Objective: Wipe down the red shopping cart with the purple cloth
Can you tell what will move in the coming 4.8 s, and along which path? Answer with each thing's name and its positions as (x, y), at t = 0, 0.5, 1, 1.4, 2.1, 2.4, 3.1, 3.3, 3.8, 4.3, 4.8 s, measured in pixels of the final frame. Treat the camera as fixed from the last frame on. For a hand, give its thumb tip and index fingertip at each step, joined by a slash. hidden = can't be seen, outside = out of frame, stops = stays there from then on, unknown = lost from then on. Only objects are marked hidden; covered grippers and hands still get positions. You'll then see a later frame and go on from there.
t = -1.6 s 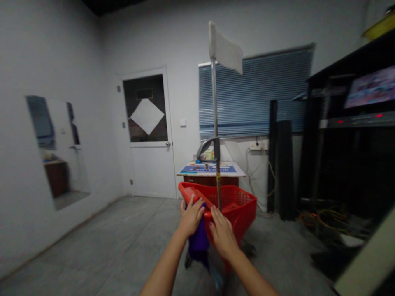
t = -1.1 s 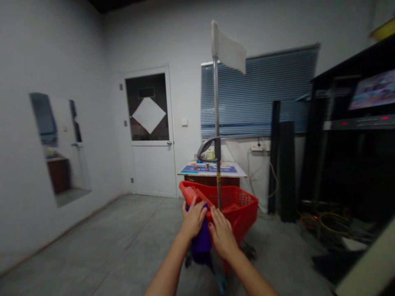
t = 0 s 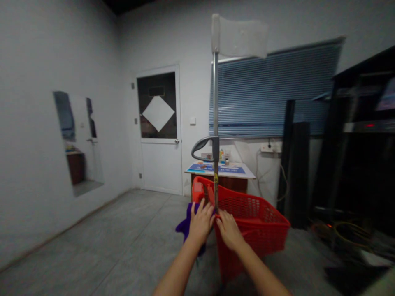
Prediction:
purple cloth: (190, 225) (187, 220) (192, 223) (188, 224) (199, 232) (199, 230) stops
left hand: (212, 214)/(214, 206) (206, 213)/(207, 203) (205, 213)/(206, 202) (200, 213)/(202, 202) (220, 221)/(221, 211) (219, 220)/(219, 213) (217, 218)/(215, 210) (222, 222)/(221, 213) stops
right hand: (218, 219)/(218, 211) (213, 220)/(213, 211) (212, 222)/(212, 212) (214, 222)/(214, 211) (231, 235)/(229, 220) (236, 231)/(233, 222) (232, 231)/(230, 219) (231, 234)/(230, 219) (228, 237)/(229, 221) (227, 240)/(228, 222) (227, 240)/(228, 222)

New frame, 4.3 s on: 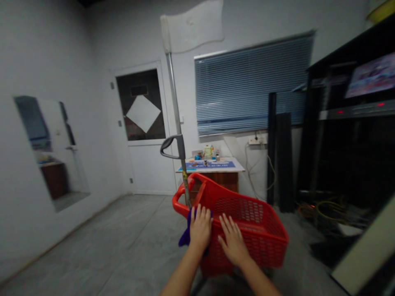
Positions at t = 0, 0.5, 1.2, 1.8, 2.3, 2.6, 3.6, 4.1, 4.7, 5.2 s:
red shopping cart: (230, 222) (231, 221) (231, 221) (230, 222) (230, 222) (228, 223) (224, 223) stops
purple cloth: (190, 228) (189, 228) (193, 233) (192, 234) (188, 228) (196, 236) (192, 236) (199, 238) (205, 241) (203, 240)
left hand: (211, 217)/(210, 209) (212, 218)/(211, 209) (215, 220)/(214, 212) (212, 218)/(211, 211) (208, 216)/(208, 209) (217, 223)/(217, 214) (214, 224)/(214, 215) (219, 225)/(218, 218) stops
right hand: (220, 235)/(220, 217) (219, 235)/(220, 217) (219, 235)/(220, 217) (219, 235)/(220, 218) (228, 234)/(228, 219) (227, 237)/(228, 220) (224, 241)/(225, 223) (226, 244)/(227, 224) unknown

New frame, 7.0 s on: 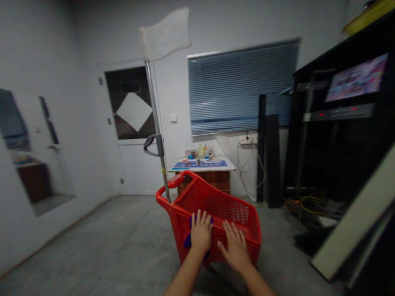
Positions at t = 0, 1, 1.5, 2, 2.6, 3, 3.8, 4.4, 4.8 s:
purple cloth: (193, 235) (191, 234) (191, 235) (193, 237) (195, 236) (195, 236) (206, 240) (210, 242) (213, 248)
left hand: (212, 222)/(211, 215) (210, 221)/(209, 216) (212, 223)/(211, 216) (211, 223)/(211, 217) (212, 227)/(212, 219) (209, 223)/(210, 216) (215, 228)/(216, 220) (219, 232)/(219, 222) (223, 233)/(223, 224)

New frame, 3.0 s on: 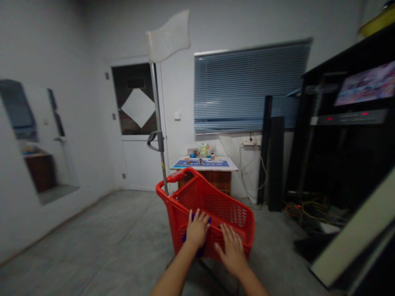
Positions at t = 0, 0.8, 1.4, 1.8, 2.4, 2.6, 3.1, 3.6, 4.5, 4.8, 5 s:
purple cloth: (194, 234) (205, 239) (209, 240) (212, 247) (209, 244) (200, 236) (194, 229) (189, 231) (187, 225) (184, 225) (186, 229)
left hand: (209, 222)/(210, 216) (215, 227)/(216, 219) (218, 232)/(219, 222) (222, 233)/(223, 224) (219, 234)/(221, 223) (207, 226)/(210, 216) (204, 227)/(206, 212) (200, 221)/(201, 211) (197, 223)/(205, 214) (195, 221)/(194, 210) (198, 224)/(200, 212)
right hand: (215, 243)/(221, 226) (217, 241)/(220, 226) (224, 242)/(226, 226) (224, 242)/(226, 227) (224, 243)/(225, 227) (224, 243)/(225, 227) (218, 249)/(218, 230) (220, 248)/(219, 228) (215, 244)/(214, 226) (215, 244)/(214, 227) (213, 242)/(209, 225)

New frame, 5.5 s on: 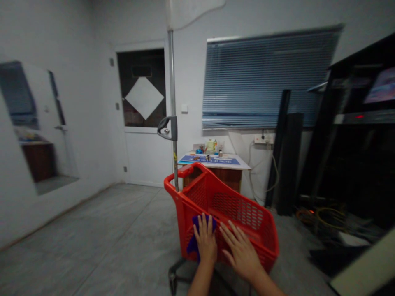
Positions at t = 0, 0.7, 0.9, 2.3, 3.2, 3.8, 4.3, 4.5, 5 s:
purple cloth: (198, 234) (197, 238) (198, 238) (194, 239) (201, 239) (203, 241) (213, 244) (210, 240) (217, 244)
left hand: (210, 229)/(210, 216) (206, 231)/(205, 218) (209, 234)/(209, 220) (203, 233)/(203, 219) (210, 233)/(208, 219) (211, 237)/(208, 222) (222, 240)/(222, 225) (219, 239)/(219, 223) (227, 242)/(230, 228)
right hand: (226, 248)/(219, 228) (228, 247)/(218, 230) (229, 248)/(219, 231) (228, 253)/(216, 238) (234, 253)/(221, 238) (244, 257)/(229, 241) (249, 259)/(233, 244) (254, 261)/(237, 247) (260, 267)/(244, 251)

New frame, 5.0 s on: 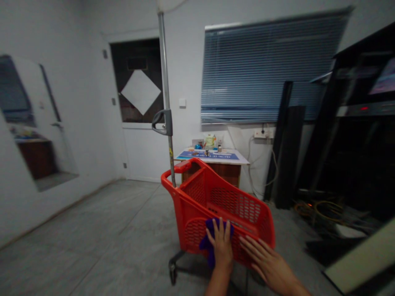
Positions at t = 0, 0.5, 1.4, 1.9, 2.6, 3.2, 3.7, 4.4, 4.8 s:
purple cloth: (214, 238) (218, 240) (213, 236) (198, 231) (196, 233) (195, 232) (194, 230) (191, 228) (181, 219)
left hand: (225, 236)/(227, 223) (232, 241)/(237, 231) (225, 236)/(230, 225) (205, 229)/(206, 216) (205, 226)/(202, 214) (201, 223)/(197, 212) (199, 223)/(195, 212) (196, 221)/(193, 209) (186, 212)/(181, 202)
right hand: (256, 259)/(240, 245) (258, 261)/(242, 247) (264, 264)/(249, 249) (247, 254)/(232, 241) (234, 248)/(220, 236) (221, 235)/(207, 222) (219, 233)/(205, 220) (213, 229)/(201, 218) (208, 223)/(195, 211)

